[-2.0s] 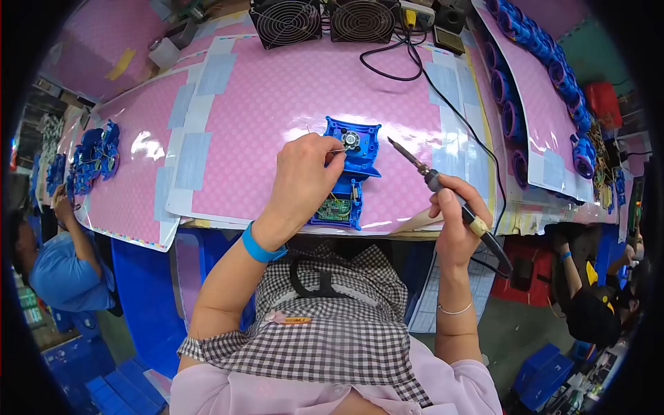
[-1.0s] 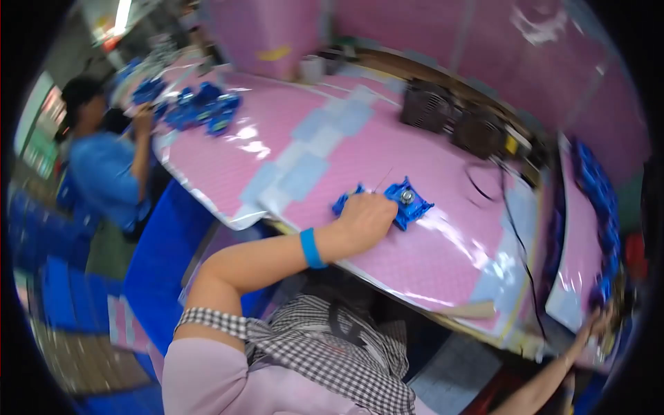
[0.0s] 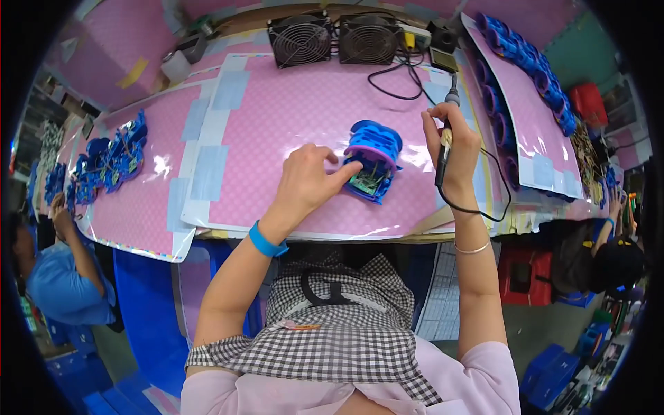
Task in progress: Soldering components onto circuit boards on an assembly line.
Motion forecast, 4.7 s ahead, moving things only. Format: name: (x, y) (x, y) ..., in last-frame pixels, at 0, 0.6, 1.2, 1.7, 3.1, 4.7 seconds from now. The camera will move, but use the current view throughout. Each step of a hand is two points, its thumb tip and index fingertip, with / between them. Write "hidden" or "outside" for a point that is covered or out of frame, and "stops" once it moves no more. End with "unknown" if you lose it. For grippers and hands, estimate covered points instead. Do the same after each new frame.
soldering iron: (447, 133) (434, 122) (415, 194) (420, 208) (431, 193) (431, 192)
blue shell half with circuit board: (367, 181) (354, 194) (347, 209) (354, 212) stops
left hand: (349, 166)/(331, 166) (339, 199)/(316, 214) (322, 210)/(305, 223) (329, 173)/(335, 165) (352, 167)/(355, 157) (337, 168)/(334, 163)
right hand: (421, 118)/(432, 118) (408, 121)/(423, 118) (393, 190)/(398, 190) (406, 203)/(403, 190) (416, 186)/(411, 177) (418, 183)/(413, 175)

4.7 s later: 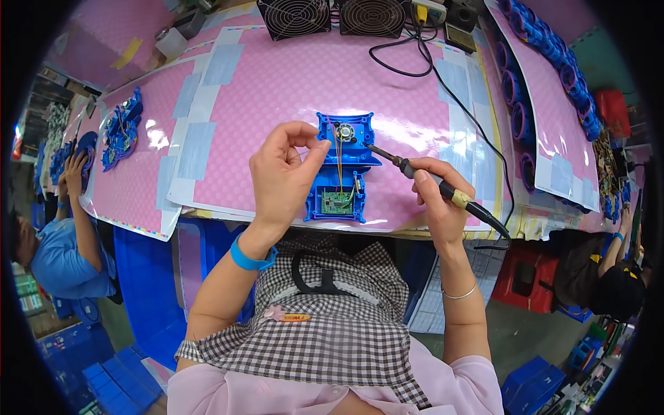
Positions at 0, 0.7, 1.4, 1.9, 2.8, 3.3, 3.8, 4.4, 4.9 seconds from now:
soldering iron: (433, 183) (429, 181) (437, 184) (445, 188) (413, 182) (440, 182) (602, 154) (587, 128) (577, 112)
blue shell half with speaker: (345, 137) (345, 137) (345, 137) (345, 137) (345, 137) (345, 137) (345, 137) (322, 141) (155, 117)
blue shell half with circuit board: (336, 197) (336, 197) (336, 197) (336, 197) (336, 197) (336, 197) (336, 197) (294, 174) (137, 153)
left hand: (325, 147)/(322, 142) (348, 152)/(348, 144) (348, 153)/(349, 144) (346, 152)/(348, 143) (334, 151)/(332, 144) (333, 149)/(332, 144) (325, 152)/(323, 147) (326, 189)/(312, 179) (154, 133)/(152, 132)
right hand: (418, 171)/(413, 160) (414, 170)/(411, 158) (423, 174)/(420, 162) (428, 184)/(433, 167) (395, 172)/(394, 158) (424, 172)/(422, 158) (607, 125)/(602, 120) (553, 69)/(556, 68) (567, 89)/(576, 88)

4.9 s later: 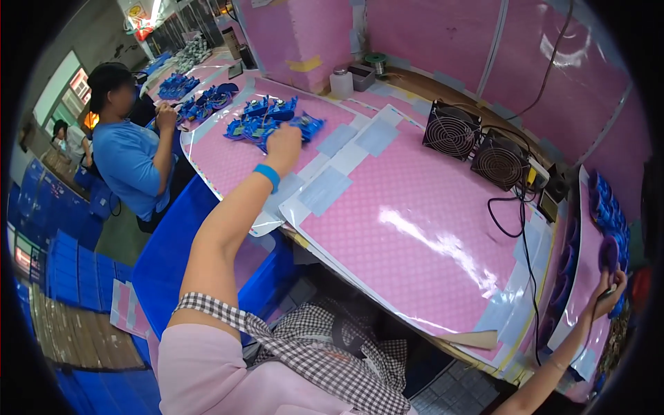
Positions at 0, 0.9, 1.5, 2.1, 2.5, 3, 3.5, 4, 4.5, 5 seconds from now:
soldering iron: (608, 292) (483, 263) (501, 310) (463, 306) (462, 302) (474, 304) stops
blue shell half with speaker: (609, 254) (471, 228) (439, 242) stops
left hand: (294, 138)/(293, 136) (397, 269)/(374, 266) (394, 219)/(401, 216) (415, 237)/(419, 231) (423, 238)/(427, 233) (429, 247)/(434, 241) (436, 247)/(441, 246) (406, 226)/(404, 218) (426, 237)/(423, 231) (430, 253)/(433, 248)
right hand: (609, 270)/(616, 270) (472, 257)/(479, 259) (498, 321)/(502, 296) (456, 295)/(461, 283) (454, 290)/(459, 279) (468, 293)/(472, 283) stops

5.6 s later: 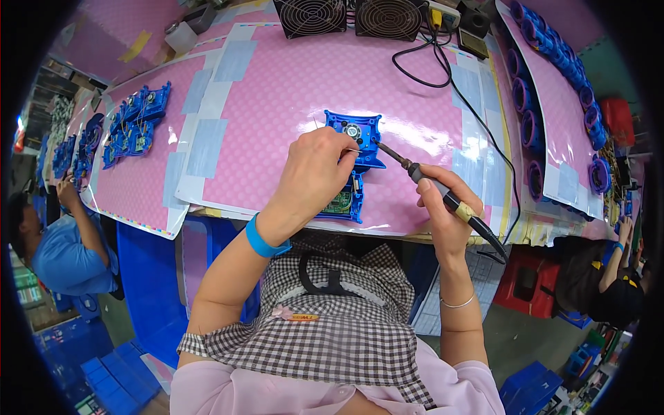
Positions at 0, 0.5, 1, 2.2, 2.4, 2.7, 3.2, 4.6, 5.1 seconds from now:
soldering iron: (438, 190) (435, 190) (437, 194) (437, 194) (436, 193) (420, 189) (433, 189) (576, 258) hidden
blue shell half with speaker: (354, 136) (354, 136) (354, 136) (354, 136) (354, 136) (354, 136) (354, 136) (187, 89) (180, 91)
blue shell half with circuit board: (340, 198) (340, 198) (340, 198) (340, 198) (340, 198) (340, 198) (340, 198) (159, 122) (157, 126)
left hand: (351, 154)/(352, 147) (351, 153)/(352, 148) (351, 152)/(351, 149) (318, 146)/(310, 137) (327, 148)/(326, 141) (337, 148)/(337, 140) (339, 148)/(337, 140) (176, 102)/(176, 105) (273, 148)/(287, 148)
right hand: (422, 183)/(423, 166) (419, 182)/(420, 167) (420, 186)/(421, 170) (421, 186)/(422, 169) (419, 186)/(419, 169) (402, 181)/(402, 165) (416, 182)/(417, 165) (586, 262)/(584, 231) (613, 181)/(611, 172)

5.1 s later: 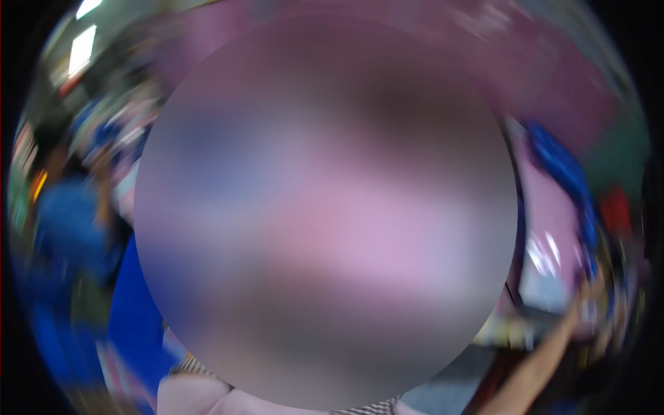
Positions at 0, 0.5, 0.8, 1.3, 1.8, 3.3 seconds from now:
soldering iron: hidden hidden hidden (443, 247) (439, 287) (428, 297)
blue shell half with speaker: hidden hidden (421, 259) (420, 222) (387, 241) (387, 241)
blue shell half with circuit board: hidden hidden (401, 286) (386, 279) (365, 283) (365, 283)
left hand: (315, 228)/(326, 232) (336, 212)/(345, 230) (375, 263)/(367, 262) (376, 275)/(353, 272) (332, 245)/(325, 249) (370, 244)/(374, 238)

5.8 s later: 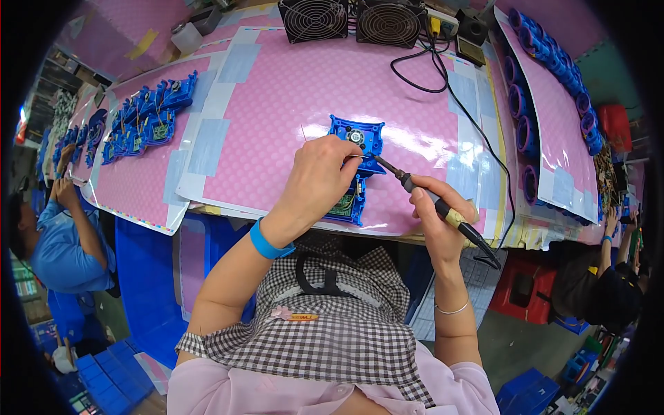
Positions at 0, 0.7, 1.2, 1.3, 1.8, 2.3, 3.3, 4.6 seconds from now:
soldering iron: (431, 200) (438, 200) (443, 200) (443, 203) (420, 196) (416, 193) (446, 197) (564, 151)
blue shell half with speaker: (356, 142) (356, 142) (356, 142) (356, 142) (356, 142) (356, 142) (350, 142) (209, 84)
blue shell half with circuit board: (343, 201) (343, 201) (343, 201) (343, 201) (343, 201) (343, 201) (335, 200) (183, 122)
left hand: (357, 159)/(357, 153) (356, 159)/(355, 152) (356, 155)/(354, 148) (339, 145)/(336, 136) (341, 153)/(340, 145) (340, 154)/(342, 146) (336, 152)/(337, 144) (175, 159)/(183, 145)

